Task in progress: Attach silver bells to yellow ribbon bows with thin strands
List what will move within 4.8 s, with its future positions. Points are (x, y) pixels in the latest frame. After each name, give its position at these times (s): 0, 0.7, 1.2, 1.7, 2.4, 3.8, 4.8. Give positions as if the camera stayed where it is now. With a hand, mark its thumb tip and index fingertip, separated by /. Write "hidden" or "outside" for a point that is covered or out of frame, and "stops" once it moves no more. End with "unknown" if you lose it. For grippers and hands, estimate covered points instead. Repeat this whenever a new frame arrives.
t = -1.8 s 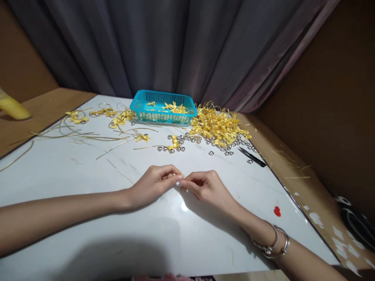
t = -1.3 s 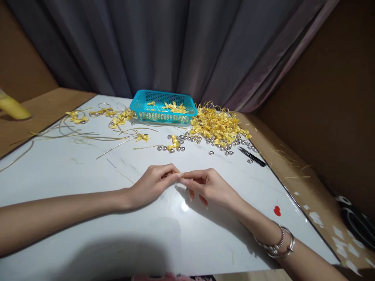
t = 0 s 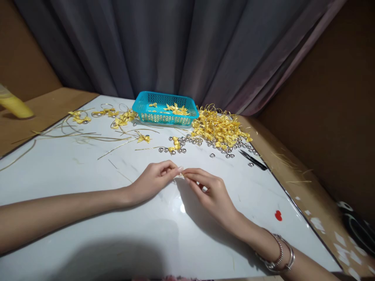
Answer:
thin gold strand: hidden hidden hidden hidden (184, 178) (187, 177) (182, 187)
left hand: (182, 170)/(178, 178) (181, 184)/(184, 173) (180, 182)/(181, 177) (180, 182)/(180, 181) (181, 176)/(182, 181) (182, 176)/(188, 178) (181, 176)/(180, 172)
right hand: (189, 179)/(178, 180) (188, 181)/(177, 181) (187, 181)/(177, 181) (187, 179)/(177, 181) (184, 180)/(178, 184) (190, 173)/(194, 187) (187, 185)/(198, 196)

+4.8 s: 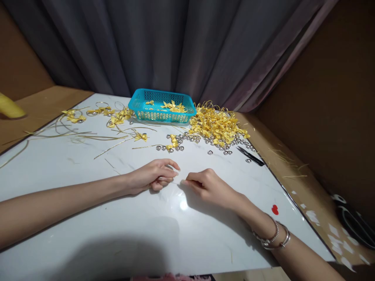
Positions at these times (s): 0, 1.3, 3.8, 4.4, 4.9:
yellow ribbon bow: (174, 140) (174, 140) (175, 139) (169, 178) (175, 183)
thin gold strand: (180, 184) (181, 190) (292, 107) (227, 153) (188, 180)
left hand: (179, 174)/(178, 170) (179, 177)/(171, 169) (170, 140)/(172, 143) (173, 175)/(176, 185) (178, 185)/(175, 195)
right hand: (185, 183)/(196, 193) (195, 194)/(210, 198) (338, 15)/(302, 59) (179, 175)/(174, 183) (181, 180)/(180, 192)

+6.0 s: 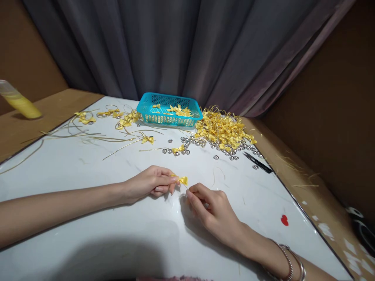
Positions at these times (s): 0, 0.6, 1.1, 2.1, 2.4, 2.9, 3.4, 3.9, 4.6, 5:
yellow ribbon bow: (181, 180) (181, 178) (181, 173) (180, 172) (180, 172) (181, 169) (182, 173) (183, 171) (185, 173) (183, 174)
thin gold strand: (187, 189) (184, 187) (183, 183) (181, 181) (181, 182) (182, 177) (181, 180) hidden hidden hidden
left hand: (181, 179)/(173, 189) (180, 178)/(175, 187) (181, 177)/(173, 185) (179, 178)/(169, 183) (180, 178)/(170, 184) (180, 170)/(174, 182) (181, 174)/(174, 188) (180, 173)/(181, 182) (180, 170)/(184, 181) (184, 179)/(187, 182)
right hand: (190, 194)/(190, 205) (189, 192)/(188, 202) (188, 189)/(188, 200) (185, 185)/(185, 196) (186, 184)/(185, 196) (186, 178)/(184, 189) (184, 182)/(184, 194) (183, 178)/(181, 189) (195, 186)/(186, 189) (187, 189)/(183, 189)

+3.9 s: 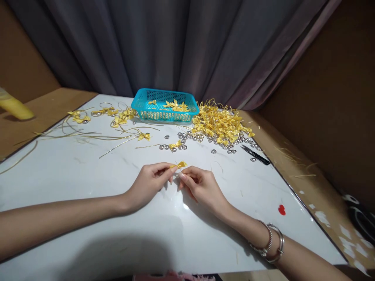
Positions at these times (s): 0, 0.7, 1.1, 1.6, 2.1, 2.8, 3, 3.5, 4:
yellow ribbon bow: (179, 165) (182, 168) (179, 168) (181, 188) (184, 189) (184, 188) (186, 216) (183, 212) (181, 211)
thin gold strand: hidden hidden hidden hidden (184, 177) (193, 177) (195, 176) (221, 165) (206, 188)
left hand: (176, 168)/(178, 177) (175, 165)/(181, 176) (180, 174)/(184, 176) (183, 188)/(183, 196) (184, 186)/(182, 196) (185, 184)/(177, 198) (187, 209)/(177, 221) (184, 209)/(178, 220) (181, 208)/(177, 214)
right hand: (180, 173)/(178, 183) (192, 180)/(184, 183) (184, 183)/(180, 183) (178, 177)/(186, 165) (180, 171)/(187, 176) (177, 169)/(186, 187) (201, 148)/(208, 164) (258, 124)/(259, 136) (210, 139)/(207, 138)

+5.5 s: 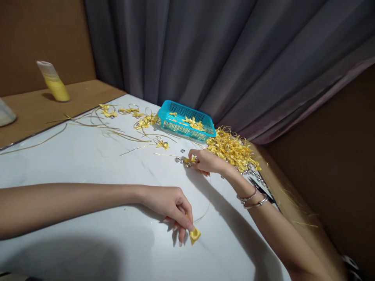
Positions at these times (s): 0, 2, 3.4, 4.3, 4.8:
yellow ribbon bow: (194, 235) (199, 186) (199, 187) (194, 188) (195, 193)
thin gold strand: (208, 207) (258, 256) (205, 197) (196, 196) (196, 192)
left hand: (196, 230)/(190, 237) (195, 189)/(200, 190) (198, 188)/(195, 196) (193, 192)/(190, 200) (191, 198)/(191, 206)
right hand: (195, 167)/(188, 162) (314, 267)/(298, 271) (210, 202)/(208, 213) (203, 204)/(200, 213) (200, 203)/(197, 210)

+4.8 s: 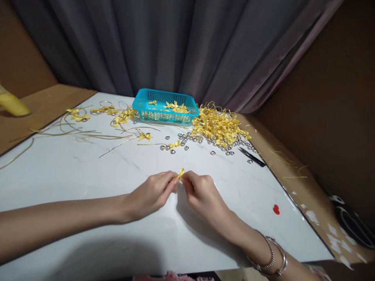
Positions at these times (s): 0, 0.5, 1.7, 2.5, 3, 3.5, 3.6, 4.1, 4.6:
yellow ribbon bow: (180, 175) (181, 176) (191, 207) (177, 180) stops
thin gold strand: (181, 174) (180, 170) (206, 175) hidden hidden hidden hidden hidden hidden
small silver bell: hidden hidden (191, 214) (180, 184) (179, 183) (179, 185) (179, 185) (180, 180) (180, 182)
left hand: (176, 180)/(178, 188) (175, 179)/(180, 185) (181, 210)/(190, 216) (178, 182)/(175, 192) (176, 181)/(172, 192) (175, 181)/(173, 193) (175, 182)/(172, 193) (175, 177)/(171, 190) (175, 179)/(174, 189)
right hand: (187, 183)/(185, 189) (182, 180)/(189, 183) (227, 139)/(229, 149) (199, 167)/(195, 165) (179, 183)/(180, 187) (176, 178)/(185, 189) (175, 180)/(182, 189) (180, 187)/(181, 178) (179, 180)/(181, 188)

